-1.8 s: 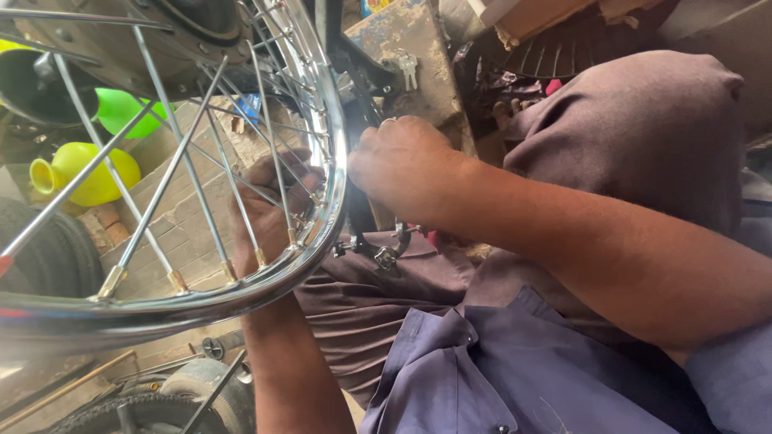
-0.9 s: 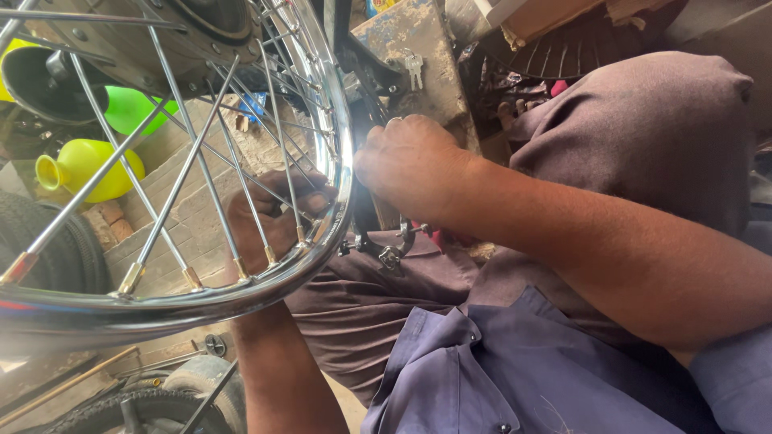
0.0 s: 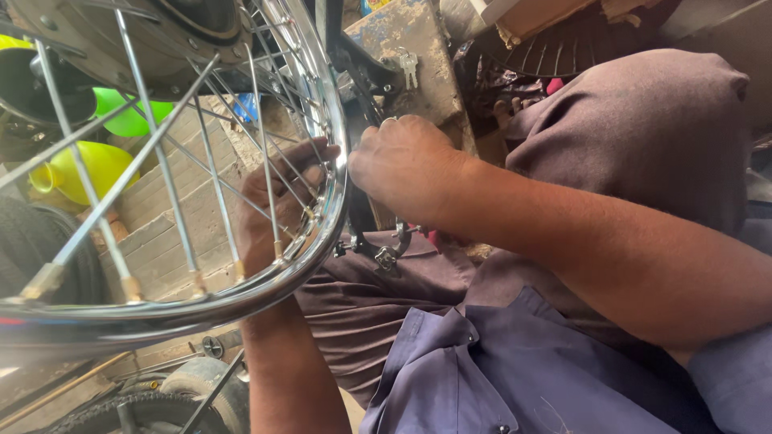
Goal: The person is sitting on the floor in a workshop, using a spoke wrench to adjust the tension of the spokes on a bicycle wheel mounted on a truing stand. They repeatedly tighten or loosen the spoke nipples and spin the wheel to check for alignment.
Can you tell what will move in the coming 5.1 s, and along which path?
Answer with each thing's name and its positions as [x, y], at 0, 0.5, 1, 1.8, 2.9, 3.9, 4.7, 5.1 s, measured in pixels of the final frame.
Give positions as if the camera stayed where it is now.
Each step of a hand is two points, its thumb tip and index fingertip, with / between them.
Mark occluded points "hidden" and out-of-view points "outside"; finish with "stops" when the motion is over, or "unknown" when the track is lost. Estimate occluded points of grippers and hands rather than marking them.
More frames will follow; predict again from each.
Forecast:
chrome spoked wheel: [169, 133] [172, 136] [169, 136] [14, 185] [164, 199] stops
small metal spoke key: [316, 193] [322, 192] [322, 194] hidden outside hidden [295, 171] [295, 171]
left hand: [318, 171]/[319, 145] [318, 178]/[324, 150] [318, 187]/[319, 159] outside outside [295, 179]/[289, 179] [355, 151]/[336, 147] [198, 153]/[204, 155]
right hand: [380, 180]/[381, 172] [381, 181]/[380, 168] [382, 180]/[380, 166] [381, 171]/[379, 132] [238, 147]/[239, 94] [113, 243]/[41, 130] unknown

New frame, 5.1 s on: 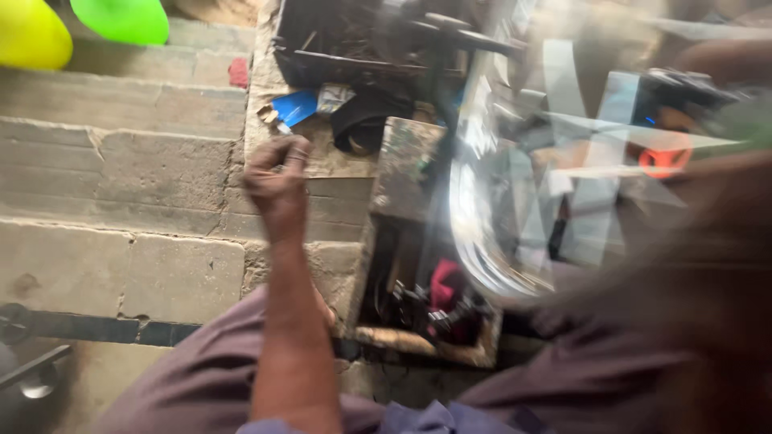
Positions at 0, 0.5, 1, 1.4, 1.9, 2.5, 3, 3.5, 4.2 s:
chrome spoked wheel: [603, 145] [603, 145] [709, 287] [702, 282] stops
round ring spoke wrench: hidden [464, 402] [582, 283] [553, 250] [524, 257] [518, 249] stops
left hand: [308, 150]/[305, 154] outside unknown
right hand: [554, 392]/[593, 303] [493, 391]/[447, 396] [626, 298]/[605, 280] [601, 254]/[588, 228] [562, 265]/[545, 249] [558, 258]/[542, 245] [559, 259]/[541, 246] [560, 258]/[543, 245] [554, 256]/[537, 243]

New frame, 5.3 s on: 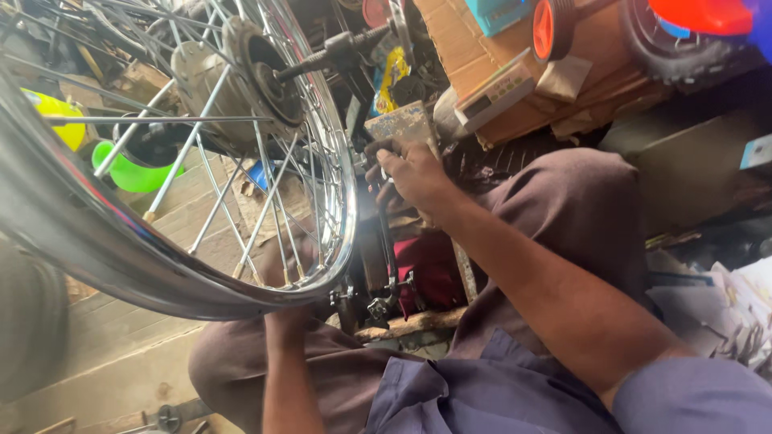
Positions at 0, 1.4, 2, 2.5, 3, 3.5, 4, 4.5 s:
chrome spoked wheel: [199, 145] [207, 145] [214, 143] [211, 144] [208, 152] [208, 157] [206, 161] [203, 154]
round ring spoke wrench: [386, 166] hidden [368, 157] [363, 152] [363, 155] [362, 161] stops
left hand: [318, 246]/[310, 225] [313, 212]/[307, 184] [301, 210]/[329, 201] [266, 230]/[292, 213] [268, 222]/[298, 201] [281, 228]/[304, 199] [279, 214]/[292, 192] [289, 209]/[292, 189]
right hand: [382, 155]/[371, 153] [327, 192]/[329, 188] [367, 145]/[352, 140] [365, 141]/[355, 134] [368, 147]/[355, 137] [365, 152]/[353, 143] stops

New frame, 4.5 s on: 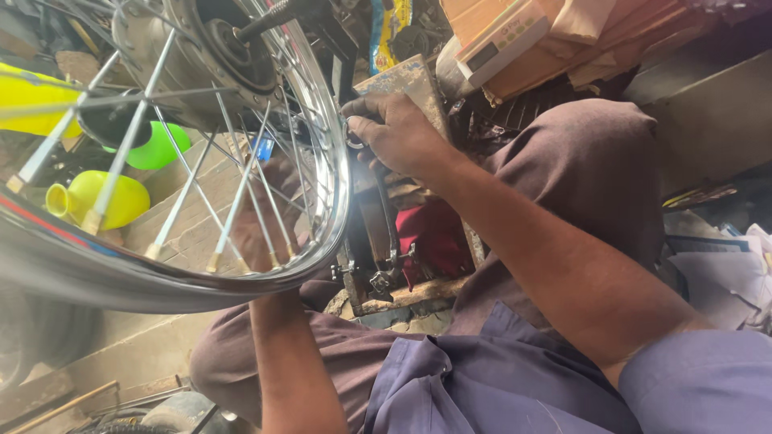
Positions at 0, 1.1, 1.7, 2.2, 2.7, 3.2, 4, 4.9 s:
chrome spoked wheel: [181, 133] [170, 145] [159, 178] [210, 154] stops
round ring spoke wrench: [355, 133] [357, 150] stops
left hand: [279, 187]/[282, 165] [257, 198]/[281, 187] [19, 269]/[91, 275] [311, 256]/[305, 240] [320, 243]/[308, 237] [323, 246]/[315, 238] [318, 246]/[313, 241] [326, 243]/[329, 245]
right hand: [354, 121]/[344, 114] [356, 147]/[347, 138] stops

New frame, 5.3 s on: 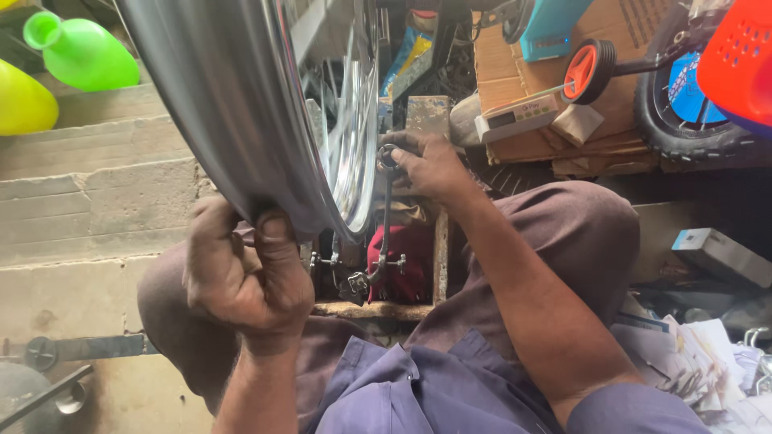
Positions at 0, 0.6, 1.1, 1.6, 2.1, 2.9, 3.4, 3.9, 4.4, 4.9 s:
chrome spoked wheel: [265, 102] [247, 85] [245, 72] [224, 76] [235, 69] [235, 76] [239, 86] [233, 89] [242, 85] [235, 79]
round ring spoke wrench: [388, 158] [393, 149] [395, 149] [380, 157] [387, 163] [398, 144] [384, 154] [363, 162] [358, 167] [359, 170]
left hand: [264, 221]/[254, 198] [322, 142]/[327, 130] [352, 162]/[352, 147] [354, 167]/[351, 157] [309, 152]/[326, 132] [316, 160]/[342, 151] [316, 159]/[342, 150] [313, 156]/[333, 143] [333, 165]/[338, 150] [349, 172]/[358, 165]
right hand: [392, 153]/[382, 141] [391, 145]/[382, 134] [402, 151]/[384, 127] [397, 153]/[382, 143] [397, 152]/[382, 145] [413, 161]/[380, 117] [398, 142]/[376, 130] [366, 161]/[364, 145] [362, 164]/[358, 151] [371, 186]/[363, 159]

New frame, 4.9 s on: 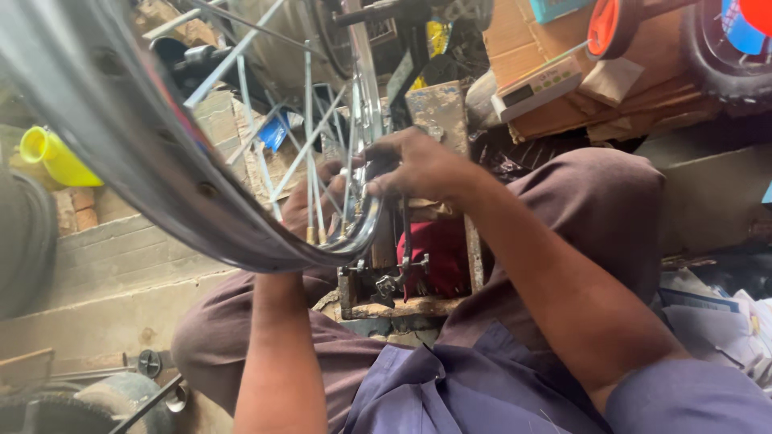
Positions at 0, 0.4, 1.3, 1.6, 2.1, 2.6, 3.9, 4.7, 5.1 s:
chrome spoked wheel: [217, 115] [217, 121] [215, 108] [220, 107] [217, 105] [224, 106] [224, 114] [226, 107] [228, 100]
round ring spoke wrench: [355, 175] [350, 179] [355, 169] [343, 183] [342, 177] [340, 187] [343, 175] [318, 210] [317, 213]
left hand: [341, 180]/[353, 170] [349, 178]/[346, 173] [322, 177]/[318, 160] [331, 190]/[331, 172] [332, 183]/[334, 170] [336, 190]/[328, 178] [342, 185]/[342, 169] [319, 205]/[325, 189] [317, 206]/[309, 186]
right hand: [367, 189]/[360, 162] [361, 181]/[361, 169] [362, 169]/[368, 162] [365, 189]/[363, 172] [357, 182]/[357, 166] [355, 187]/[360, 177] [367, 171]/[363, 162] [356, 183]/[369, 177] [363, 180]/[371, 167]

